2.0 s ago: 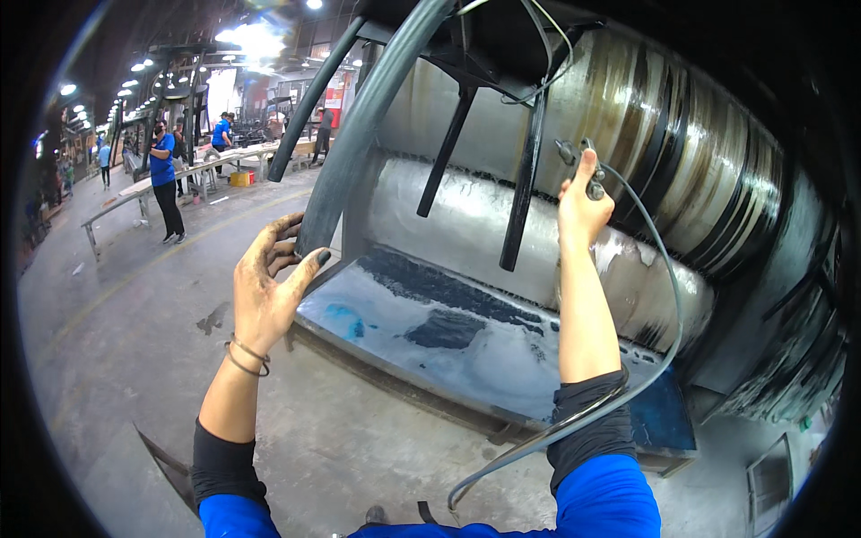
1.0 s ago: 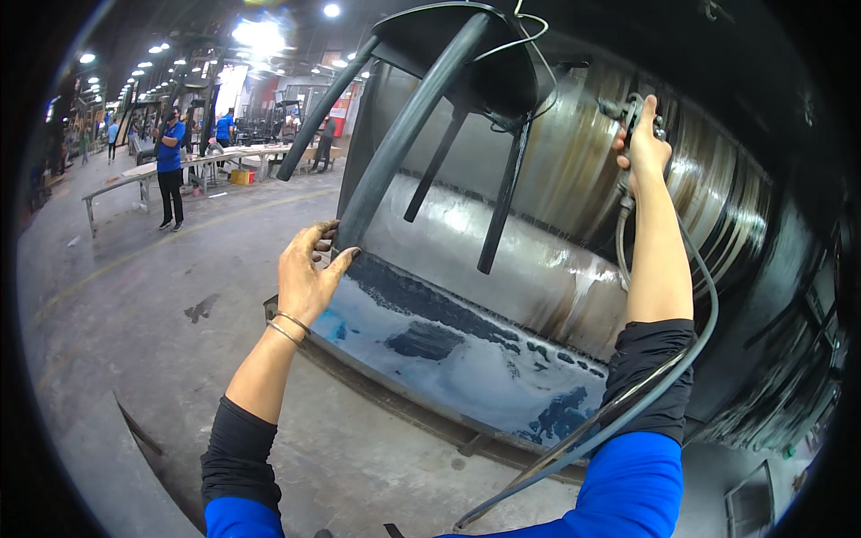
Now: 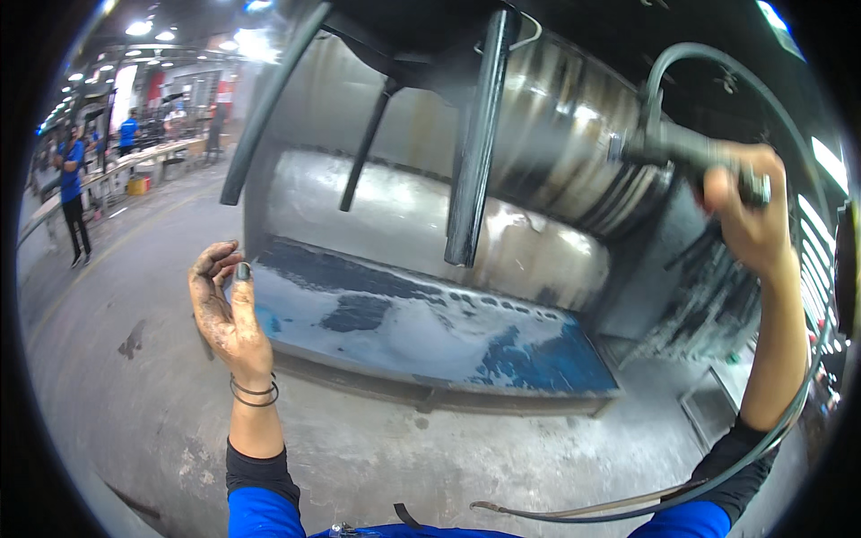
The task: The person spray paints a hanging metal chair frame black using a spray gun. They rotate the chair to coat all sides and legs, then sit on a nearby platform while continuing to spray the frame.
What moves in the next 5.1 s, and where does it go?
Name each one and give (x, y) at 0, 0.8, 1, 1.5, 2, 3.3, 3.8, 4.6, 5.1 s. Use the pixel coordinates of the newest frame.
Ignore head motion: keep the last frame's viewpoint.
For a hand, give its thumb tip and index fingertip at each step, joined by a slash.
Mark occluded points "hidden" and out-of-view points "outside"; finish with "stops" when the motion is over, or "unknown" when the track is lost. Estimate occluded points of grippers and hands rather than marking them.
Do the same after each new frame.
black chair frame: (410, 67) (410, 67) (410, 67) (410, 67) (405, 87) (293, 68) (293, 68) (303, 85) (372, 91)
metal spray gun with hoses: (679, 151) outside outside (423, 258) (442, 284) (430, 16) (503, 118) (555, 67) (596, 204)
left hand: (241, 272)/(225, 246) (151, 320)/(143, 304) (147, 327)/(140, 312) (215, 260)/(209, 244) (262, 239)/(279, 227) (163, 264)/(161, 245) (255, 222)/(272, 220) (279, 229)/(323, 228) (375, 254)/(427, 275)
right hand: (693, 172)/(696, 183) outside/(553, 8) outside (408, 306)/(430, 245) (422, 290)/(475, 308) (396, 35)/(437, 38) (479, 115)/(497, 141) (524, 51)/(570, 90) (558, 208)/(630, 210)

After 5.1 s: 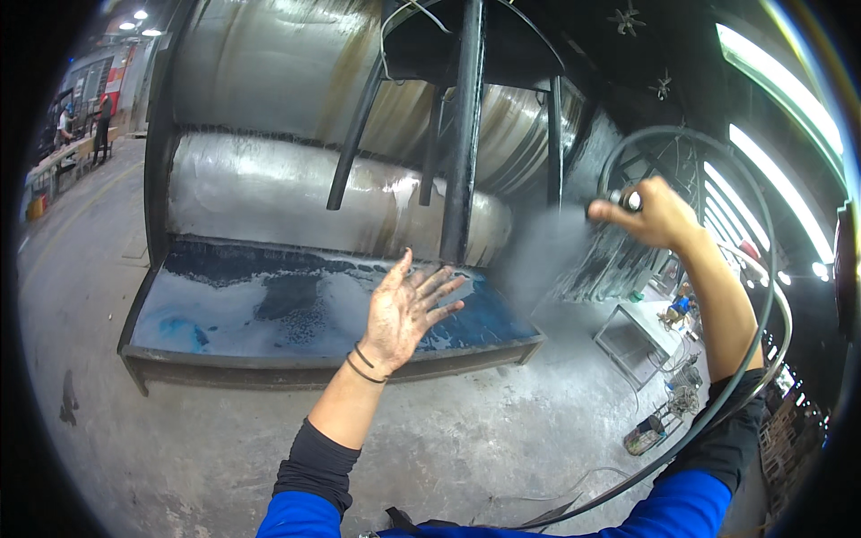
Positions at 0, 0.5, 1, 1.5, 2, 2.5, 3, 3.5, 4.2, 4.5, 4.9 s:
black chair frame: (464, 74) (507, 82) (523, 68) (562, 101) (624, 171) (624, 182) (589, 152) (565, 129) (575, 128) (590, 138) (593, 139)
metal spray gun with hoses: (616, 204) (634, 271) (668, 30) (668, 143) (633, 281) (602, 353) (626, 335) (679, 228) (657, 248) (655, 210) (636, 209)
left hand: (399, 253)/(448, 266) (408, 261)/(404, 251) (489, 250)/(502, 273) (512, 245)/(517, 273) (547, 243)/(576, 269) (554, 243)/(570, 264) (541, 239)/(559, 261) (474, 248)/(474, 268) (398, 248)/(414, 257) (414, 248)/(421, 261) (415, 246)/(414, 262)
right hand: (597, 209)/(632, 207) (620, 302)/(639, 260) (666, 10)/(648, 28) (668, 121)/(656, 158) (631, 269)/(622, 279) (606, 345)/(594, 348) (632, 335)/(619, 340) (690, 235)/(671, 236) (666, 252)/(647, 252) (674, 213)/(646, 215) (647, 203)/(628, 220)

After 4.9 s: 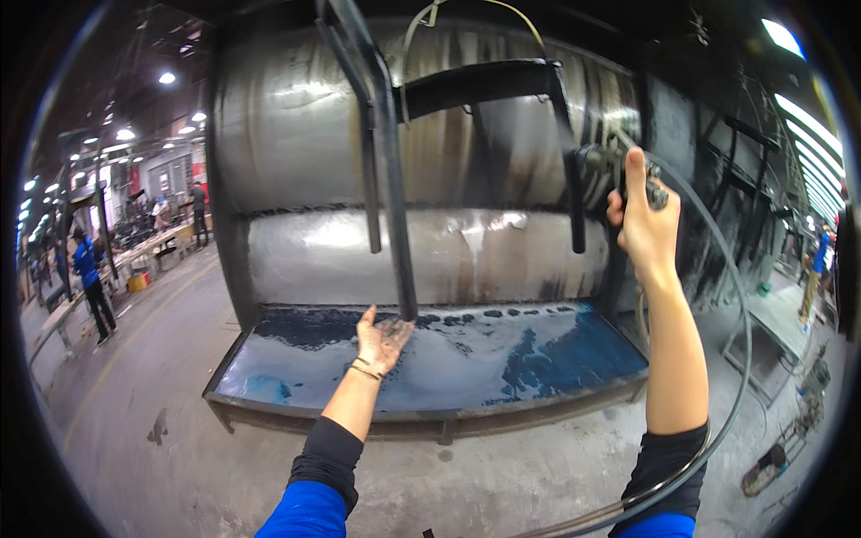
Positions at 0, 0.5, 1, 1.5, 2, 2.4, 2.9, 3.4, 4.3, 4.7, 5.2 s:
black chair frame: (457, 91) (440, 99) (469, 104) (403, 115) (397, 123) (460, 107) (497, 111) (505, 99) (527, 108) (526, 107) (533, 116)
metal spray gun with hoses: (622, 168) outside (574, 241) (490, 301) (358, 188) (392, 258) (367, 121) (286, 52) (542, 53) (552, 130) (657, 230)
left hand: (373, 305)/(397, 319) (417, 306)/(432, 319) (381, 294)/(391, 297) (380, 293)/(401, 307) (399, 292)/(437, 309) (445, 301)/(479, 316) (482, 300)/(511, 318) (516, 291)/(541, 308) (548, 290)/(563, 309) (551, 282)/(569, 297) (553, 278)/(569, 292)
right hand: (631, 146)/(620, 196) outside (590, 227)/(575, 280) (474, 318)/(482, 299) (338, 207)/(367, 178) (375, 273)/(407, 248) (351, 139)/(381, 109) (262, 75)/(299, 50) (520, 46)/(579, 88) (537, 140)/(586, 165) (641, 251)/(665, 218)

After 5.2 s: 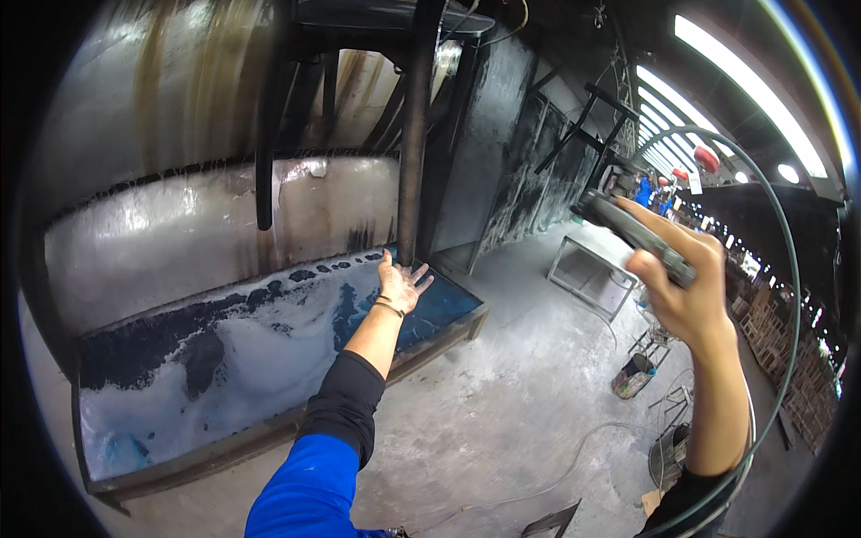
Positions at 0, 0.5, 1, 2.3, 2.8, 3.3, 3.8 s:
black chair frame: (377, 34) (395, 46) (410, 77) (455, 104) (480, 74) (461, 47) (449, 49)
metal spray gun with hoses: (630, 231) (514, 148) (557, 151) (580, 258) (601, 186) (679, 141) (740, 142)
left hand: (384, 248)/(403, 259) (405, 247)/(434, 249) (413, 232)/(434, 233) (291, 338)/(315, 310) (302, 393)/(338, 343) (287, 365)/(307, 331) (330, 306)/(330, 293)
right hand: (616, 267)/(629, 210) (502, 164)/(513, 132) (551, 153)/(549, 156) (589, 292)/(578, 247) (613, 206)/(596, 175) (681, 152)/(669, 142) (736, 142)/(711, 123)

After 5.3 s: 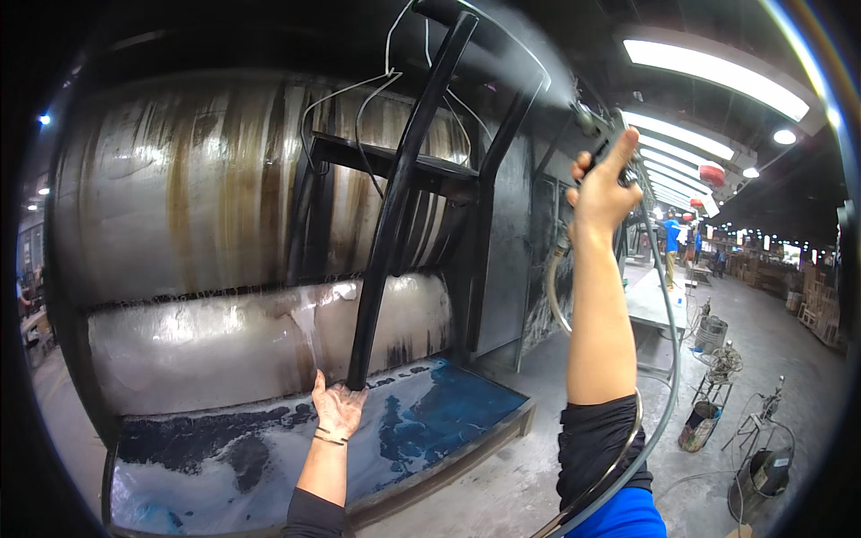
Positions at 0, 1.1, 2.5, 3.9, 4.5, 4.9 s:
black chair frame: (404, 168) (436, 171) (419, 165) (462, 168) (459, 149) (470, 156)
metal spray gun with hoses: (605, 145) (629, 58) (592, 275) (516, 133) (432, 213) (470, 244)
left hand: (315, 368)/(353, 371) (381, 332)/(398, 344) (381, 358)/(416, 378) (499, 339)/(513, 364) (523, 331)/(530, 346) (524, 330)/(528, 345)
right hand: (635, 127)/(590, 156) (624, 30)/(639, 60) (589, 273)/(589, 302) (496, 138)/(538, 144) (420, 238)/(424, 212) (462, 265)/(463, 237)

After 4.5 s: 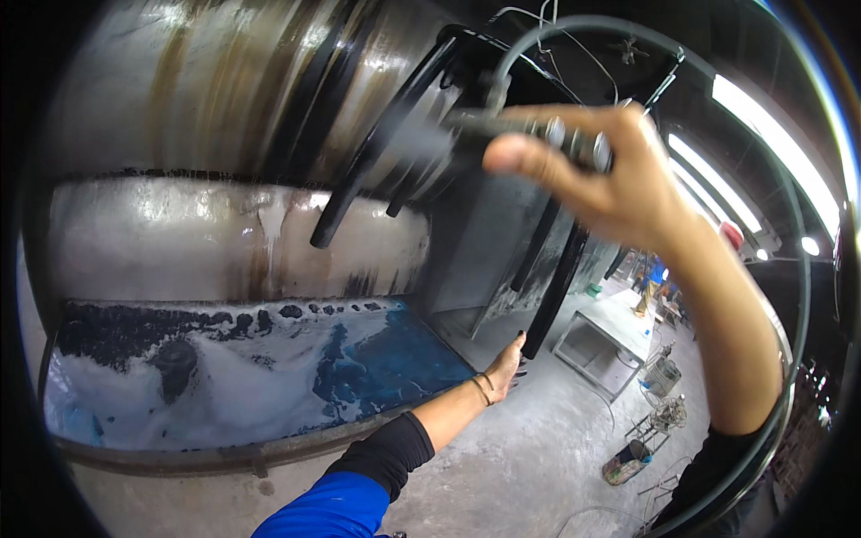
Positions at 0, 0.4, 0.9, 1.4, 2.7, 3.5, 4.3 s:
black chair frame: (518, 87) (528, 102) (535, 114) (538, 120) (536, 133) (537, 121) (528, 144)
metal spray gun with hoses: (525, 134) (550, 213) (474, 332) (507, 199) (618, 241) (668, 127) (639, 366)
left hand: (524, 330)/(519, 345) (524, 328)/(517, 341) (509, 335)/(518, 334) (530, 328)/(523, 338) (551, 324)/(549, 334) (536, 319)/(539, 329) (380, 302)/(382, 298)
right hand: (492, 170)/(501, 128) (530, 244)/(537, 196) (471, 361)/(467, 307) (493, 209)/(508, 191) (607, 245)/(618, 244) (674, 115)/(672, 128) (643, 374)/(639, 361)

